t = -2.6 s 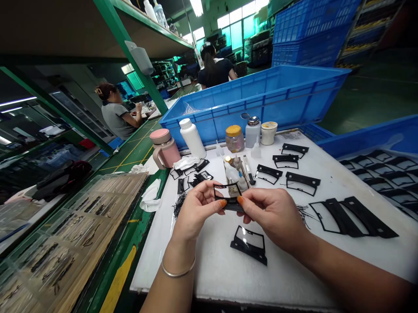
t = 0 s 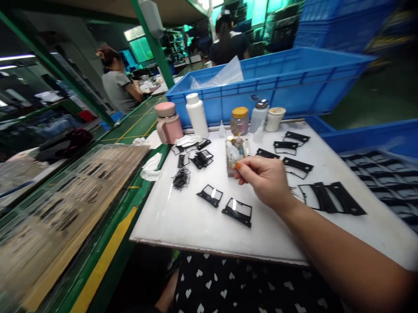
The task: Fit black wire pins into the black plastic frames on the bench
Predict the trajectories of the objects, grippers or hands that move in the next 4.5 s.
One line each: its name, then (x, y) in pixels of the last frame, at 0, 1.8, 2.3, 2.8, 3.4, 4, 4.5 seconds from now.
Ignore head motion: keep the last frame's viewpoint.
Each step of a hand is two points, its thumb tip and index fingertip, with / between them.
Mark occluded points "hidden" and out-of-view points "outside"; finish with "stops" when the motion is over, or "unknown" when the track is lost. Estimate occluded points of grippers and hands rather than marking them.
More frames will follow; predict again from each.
black plastic frame with clear window: (316, 197) (324, 174) (317, 112) (341, 109) (329, 115) (293, 143) (283, 154)
right hand: (238, 164)/(234, 173) (337, 165)/(331, 163) (335, 113)/(339, 114) (359, 112)/(355, 115) (346, 117)/(340, 119) (306, 137)/(306, 139) (291, 144)/(286, 156)

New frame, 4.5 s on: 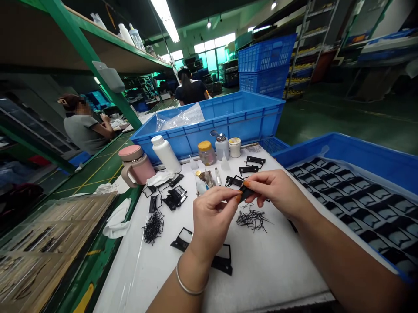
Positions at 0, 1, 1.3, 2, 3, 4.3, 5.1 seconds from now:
black plastic frame with clear window: (240, 190) (237, 198) (235, 196) (230, 199) (235, 194) (232, 196) (228, 194)
left hand: (239, 197)/(244, 195) (233, 194)/(236, 190) (233, 194)/(237, 192) (218, 190)/(223, 188) (230, 193)/(235, 194) (229, 192)/(229, 186) (231, 189)/(225, 185)
right hand: (242, 182)/(243, 191) (239, 186)/(239, 196) (239, 186)/(238, 195) (236, 190)/(237, 198) (236, 189)/(234, 197) (238, 190)/(237, 196) (239, 191)/(234, 191)

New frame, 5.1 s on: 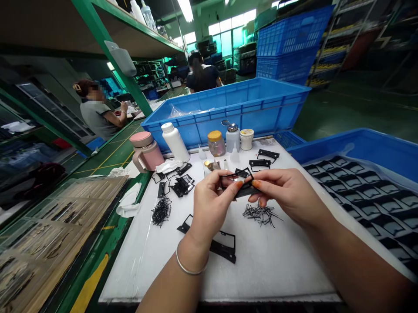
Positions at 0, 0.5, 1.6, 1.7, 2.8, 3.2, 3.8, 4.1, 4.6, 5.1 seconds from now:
black plastic frame with clear window: (238, 185) (237, 186) (255, 163) (255, 162) (217, 184) (203, 192) (212, 181) (233, 161) (219, 173) (202, 198)
small box of tools and glue: (214, 167) (214, 167) (214, 181) (214, 176) (214, 171) stops
left hand: (242, 181)/(235, 175) (242, 182)/(237, 177) (220, 199)/(207, 178) (221, 194)/(207, 175) (161, 206)/(166, 205) (167, 211)/(168, 207) (164, 201)/(168, 201) (174, 190)/(174, 193) (184, 195)/(182, 192) (194, 200)/(199, 200)
right hand: (251, 182)/(245, 183) (250, 183)/(242, 180) (265, 165)/(265, 162) (266, 165)/(265, 162) unknown

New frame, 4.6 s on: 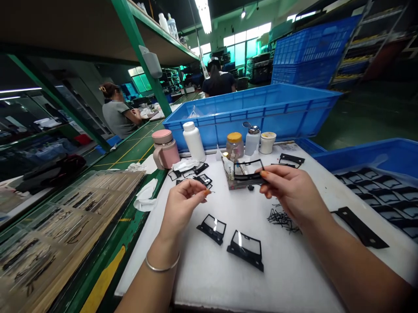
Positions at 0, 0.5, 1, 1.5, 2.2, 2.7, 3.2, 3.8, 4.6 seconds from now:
black plastic frame with clear window: (249, 171) (229, 196) (228, 195) (229, 195) (229, 197) (229, 197) (231, 198) stops
left hand: (210, 191)/(206, 189) (220, 198)/(225, 198) (220, 197)/(222, 199) (219, 197)/(221, 200) (220, 198)/(222, 202) (218, 199)/(221, 202) (222, 200)/(224, 204) (223, 197)/(216, 185) (225, 200)/(222, 202)
right hand: (259, 173)/(256, 173) (236, 192)/(233, 196) (235, 192)/(233, 195) (237, 192)/(233, 192) (236, 193)/(232, 190) (238, 194)/(232, 194) (229, 205)/(231, 197) (232, 200)/(235, 194) (231, 202)/(233, 197)

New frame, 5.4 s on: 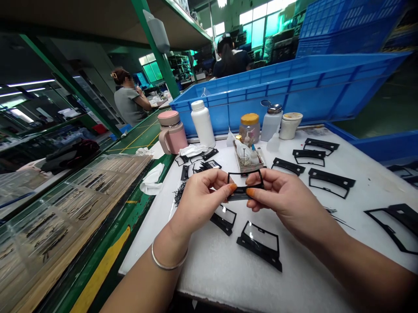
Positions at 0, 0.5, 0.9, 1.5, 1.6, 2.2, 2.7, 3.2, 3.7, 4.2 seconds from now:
black plastic frame with clear window: (245, 185) (220, 192) stops
black plastic frame with clear window: hidden hidden hidden hidden hidden (205, 166) (245, 168) (308, 130) (297, 134) (294, 136)
left hand: (236, 184)/(230, 189) (214, 189)/(212, 193) (202, 172)/(204, 174) (208, 170)/(214, 172) (208, 169)/(213, 171) (201, 167)/(206, 167) (245, 195)/(257, 193) (285, 220)/(286, 219) (291, 208)/(290, 213) (283, 205)/(287, 211)
right hand: (243, 188)/(245, 183) (267, 163)/(265, 154) (267, 162)/(267, 157) (264, 169)/(260, 165) (264, 170)/(261, 166) (262, 174)/(255, 170) (255, 179)/(247, 180) (312, 143)/(309, 144) (302, 152)/(304, 150) (299, 154)/(300, 151)

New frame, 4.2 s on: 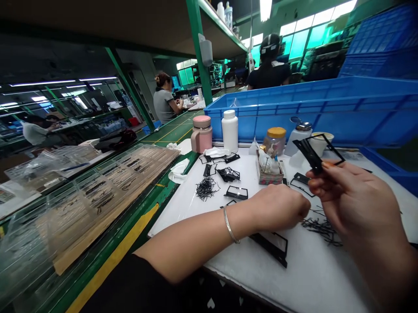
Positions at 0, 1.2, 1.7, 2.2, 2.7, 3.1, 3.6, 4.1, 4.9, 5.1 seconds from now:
black plastic frame with clear window: (318, 153) (270, 174) (268, 175) (264, 178) (264, 178) (264, 178) (266, 179) (265, 178) (264, 183) (263, 183)
left hand: (298, 214)/(301, 220) (266, 184)/(269, 188) (264, 184)/(264, 187) (263, 177)/(260, 172) (270, 177)/(257, 164) (270, 177)/(256, 165) (270, 178)/(257, 164) (270, 178)/(257, 164) (213, 177)/(215, 179) (213, 185)/(219, 186)
right hand: (321, 169)/(322, 166) (276, 181)/(268, 184) (271, 185)/(263, 181) (270, 185)/(264, 185) (273, 185)/(264, 186) (272, 188)/(261, 181) (274, 190)/(262, 181) (272, 184)/(262, 181) (270, 187)/(264, 184) (269, 189)/(263, 186)

